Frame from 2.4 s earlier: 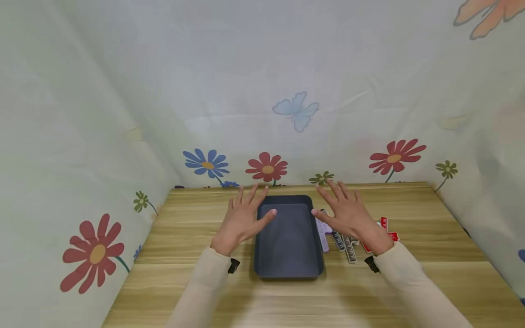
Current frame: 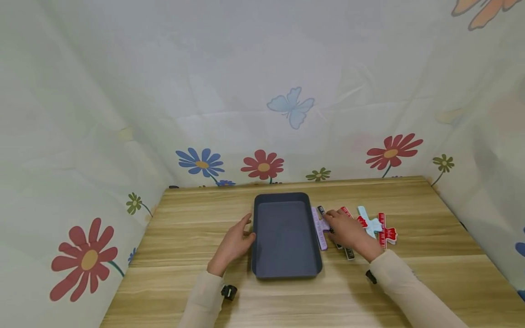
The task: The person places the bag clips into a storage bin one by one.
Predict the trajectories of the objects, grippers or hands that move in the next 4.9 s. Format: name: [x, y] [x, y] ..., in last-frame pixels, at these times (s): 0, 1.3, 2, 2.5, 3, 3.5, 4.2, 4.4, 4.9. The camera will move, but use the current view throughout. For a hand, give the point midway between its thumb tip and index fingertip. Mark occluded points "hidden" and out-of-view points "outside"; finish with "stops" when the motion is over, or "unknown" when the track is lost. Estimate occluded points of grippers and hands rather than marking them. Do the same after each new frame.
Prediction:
lavender bag clip: [320, 228] [319, 227] [321, 224] [324, 219] [321, 215] [315, 212] [302, 209] [297, 209] [286, 210]
right hand: [317, 223] [315, 222] [318, 219] [321, 214] [318, 211] [312, 207] [300, 205] [295, 205] [284, 206]

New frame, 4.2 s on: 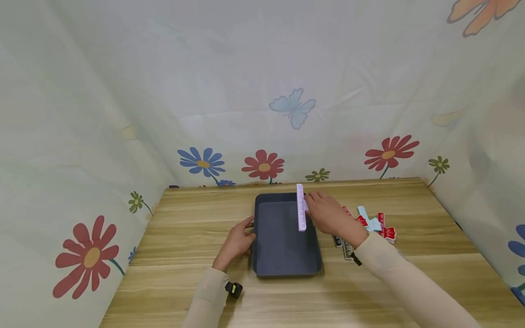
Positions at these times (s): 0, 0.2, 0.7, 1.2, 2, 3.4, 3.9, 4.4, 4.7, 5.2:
lavender bag clip: [302, 208] [298, 207] [287, 209] [277, 216] [268, 222] [263, 221] stops
right hand: [300, 204] [295, 204] [285, 205] [276, 212] [266, 215] [261, 216] [265, 208] [277, 205] [286, 207] [311, 205]

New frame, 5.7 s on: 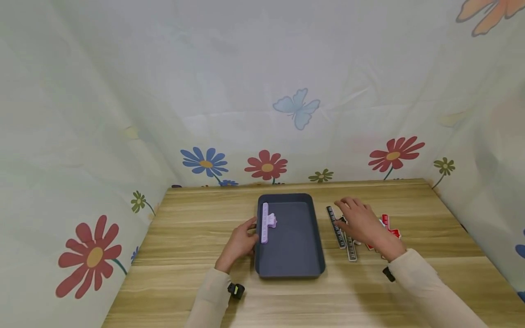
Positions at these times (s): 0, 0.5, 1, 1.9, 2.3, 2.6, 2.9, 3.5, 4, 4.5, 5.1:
black bag clip: [336, 226] [336, 226] [337, 227] [334, 224] [333, 219] [335, 217] [335, 215] [332, 210] [326, 208] [315, 206] [300, 209]
right hand: [328, 211] [331, 217] [332, 221] [329, 220] [329, 216] [330, 214] [331, 212] [327, 206] [321, 204] [310, 203] [296, 204]

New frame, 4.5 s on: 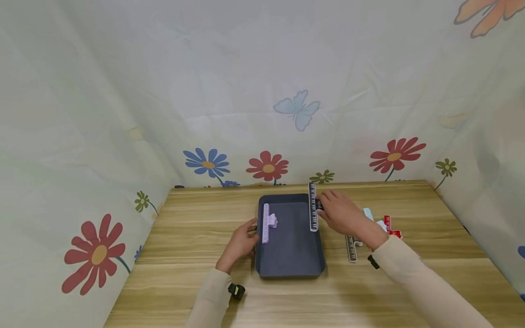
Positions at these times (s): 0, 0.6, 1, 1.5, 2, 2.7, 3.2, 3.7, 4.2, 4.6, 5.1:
black bag clip: [314, 206] [300, 208] [289, 212] [285, 216] [283, 221] stops
right hand: [311, 203] [296, 204] [287, 208] [283, 211] [280, 213] [279, 214] [280, 215] [280, 211] [282, 212] [294, 210] [316, 209]

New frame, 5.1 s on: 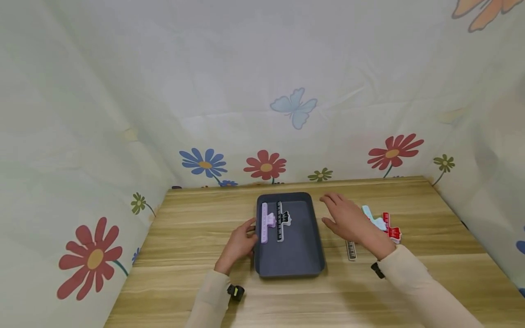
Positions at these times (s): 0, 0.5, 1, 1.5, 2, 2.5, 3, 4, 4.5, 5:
gray-brown bag clip: [351, 248] [351, 248] [351, 248] [351, 248] [350, 237] [348, 236] [348, 235] [342, 223] [336, 214] [322, 208]
right hand: [314, 208] [333, 213] [342, 219] [345, 226] [345, 230] [343, 231] [342, 229] [338, 218] [331, 212] [318, 204]

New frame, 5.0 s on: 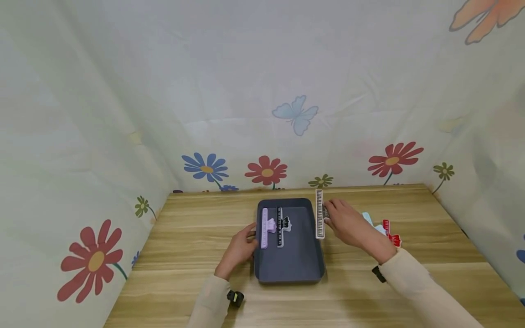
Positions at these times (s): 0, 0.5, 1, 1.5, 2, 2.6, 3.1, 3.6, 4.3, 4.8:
gray-brown bag clip: [321, 214] [307, 214] [298, 218] [292, 221] [294, 225] stops
right hand: [318, 210] [305, 210] [296, 213] [290, 217] [293, 219] [290, 222] [288, 220] [288, 218] [301, 216] [310, 213]

